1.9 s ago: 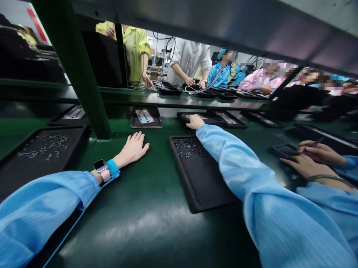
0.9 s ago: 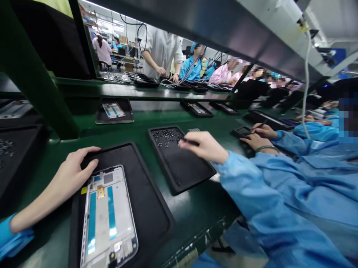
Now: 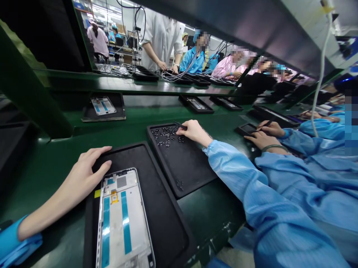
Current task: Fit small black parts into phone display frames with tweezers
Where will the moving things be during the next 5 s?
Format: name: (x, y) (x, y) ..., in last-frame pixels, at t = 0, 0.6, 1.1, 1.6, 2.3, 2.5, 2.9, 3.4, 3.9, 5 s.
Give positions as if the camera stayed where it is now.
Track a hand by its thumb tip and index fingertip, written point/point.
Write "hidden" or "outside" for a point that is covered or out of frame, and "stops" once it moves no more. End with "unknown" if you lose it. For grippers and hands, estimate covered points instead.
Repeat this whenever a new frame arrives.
black tweezers: (182, 127) (183, 117) (125, 148) (126, 151) (125, 156) (124, 158) (123, 170) (123, 173) (122, 177) (117, 159)
small black part: hidden (174, 126) (117, 163) (114, 159) (113, 162) (113, 164) (112, 177) (112, 181) hidden hidden
left hand: (110, 159)/(111, 148) (110, 159)/(111, 149) (118, 165)/(118, 167) (114, 161)/(115, 162) (110, 162)/(112, 163) (110, 163)/(112, 165) (107, 183)/(112, 177) (106, 184)/(106, 184) (105, 185)/(108, 183) (110, 184)/(114, 184)
right hand: (177, 133)/(179, 133) (175, 125)/(175, 128) (118, 160)/(120, 162) (114, 160)/(118, 161) (117, 162)/(115, 161) (119, 163)/(115, 162) (123, 174)/(122, 175) (124, 179)/(122, 177) (123, 180)/(122, 177) (120, 176)/(122, 176)

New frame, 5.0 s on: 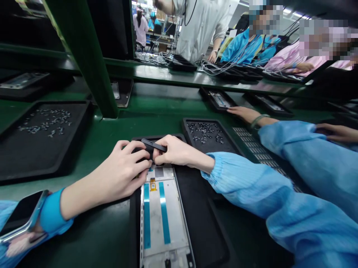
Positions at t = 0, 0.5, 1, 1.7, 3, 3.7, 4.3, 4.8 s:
black tray with phone display frame: (171, 205) (171, 205) (171, 205) (171, 205) (171, 198) (179, 136) (152, 86) (152, 86)
black tray with phone display frame: hidden hidden (228, 98) (228, 98) (228, 98) (228, 98) (217, 97) (192, 89)
black tweezers: (154, 145) (178, 142) (168, 143) (170, 142) (181, 127) (247, 92) (216, 100) (196, 105)
left hand: (148, 168)/(150, 168) (146, 167)/(148, 170) (146, 167)/(148, 171) (145, 166)/(148, 170) (145, 252)/(160, 258) (165, 171)/(162, 171) (143, 111)/(140, 104) (145, 104)/(140, 99)
right hand: (156, 162)/(157, 162) (157, 142)/(159, 150) (151, 156)/(157, 153) (154, 151)/(159, 153) (167, 128)/(171, 133) (237, 100)/(236, 108) (192, 98)/(196, 96) (195, 113)/(194, 108)

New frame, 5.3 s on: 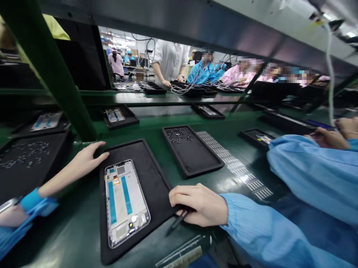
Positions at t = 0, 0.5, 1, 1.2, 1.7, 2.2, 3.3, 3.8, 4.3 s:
black tray with phone display frame: (134, 195) (143, 204) (146, 202) (149, 202) (149, 202) (152, 201) stops
black tweezers: (179, 220) (200, 199) (186, 138) (185, 141) (183, 143) (139, 157) (134, 169) (131, 174) (139, 162)
black tray of small black parts: (191, 150) (189, 159) (184, 158) stops
small black part: hidden hidden hidden hidden (178, 145) (130, 167) (126, 175) (126, 179) (130, 174)
left hand: (111, 149)/(108, 144) (118, 153)/(117, 152) (124, 154)/(122, 154) (124, 153)/(123, 154) (124, 153)/(123, 153) (126, 167)/(127, 169) (119, 177)/(124, 174) (119, 178)/(125, 175) (119, 178)/(128, 176)
right hand: (183, 213)/(172, 212) (197, 187)/(187, 186) (179, 141)/(178, 141) (180, 146)/(178, 146) (179, 145)/(180, 146) (132, 161)/(133, 164) (134, 173)/(134, 173) (134, 176)/(133, 174) (133, 172)/(134, 174)

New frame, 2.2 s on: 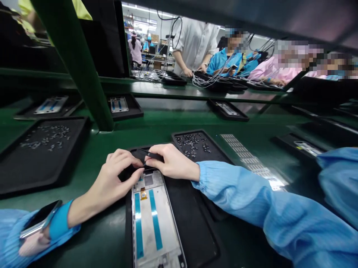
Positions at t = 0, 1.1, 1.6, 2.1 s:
black tweezers: (155, 156) (149, 168) (145, 173) (154, 160)
small black part: (144, 165) (139, 173) (139, 178) (143, 173)
left hand: (140, 166)/(141, 167) (132, 175)/(138, 172) (132, 176)/(138, 173) (132, 176)/(142, 175)
right hand: (147, 160)/(148, 162) (148, 173)/(148, 172) (147, 175)/(147, 174) (147, 171)/(147, 173)

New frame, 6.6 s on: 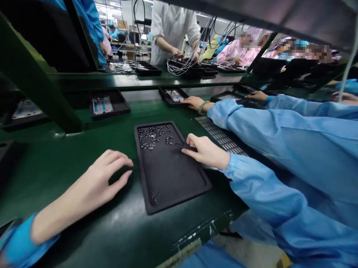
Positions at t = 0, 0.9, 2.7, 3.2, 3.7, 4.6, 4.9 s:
black tweezers: (186, 147) (141, 147) (149, 145) (145, 147) (144, 146) (141, 148) (138, 133)
black tray of small black parts: (169, 164) (170, 175) stops
right hand: (183, 149)/(188, 146) (141, 157)/(138, 152) (151, 153)/(145, 148) (147, 153)/(147, 152) (145, 154)/(143, 149) (144, 153)/(146, 152) (138, 146)/(140, 146)

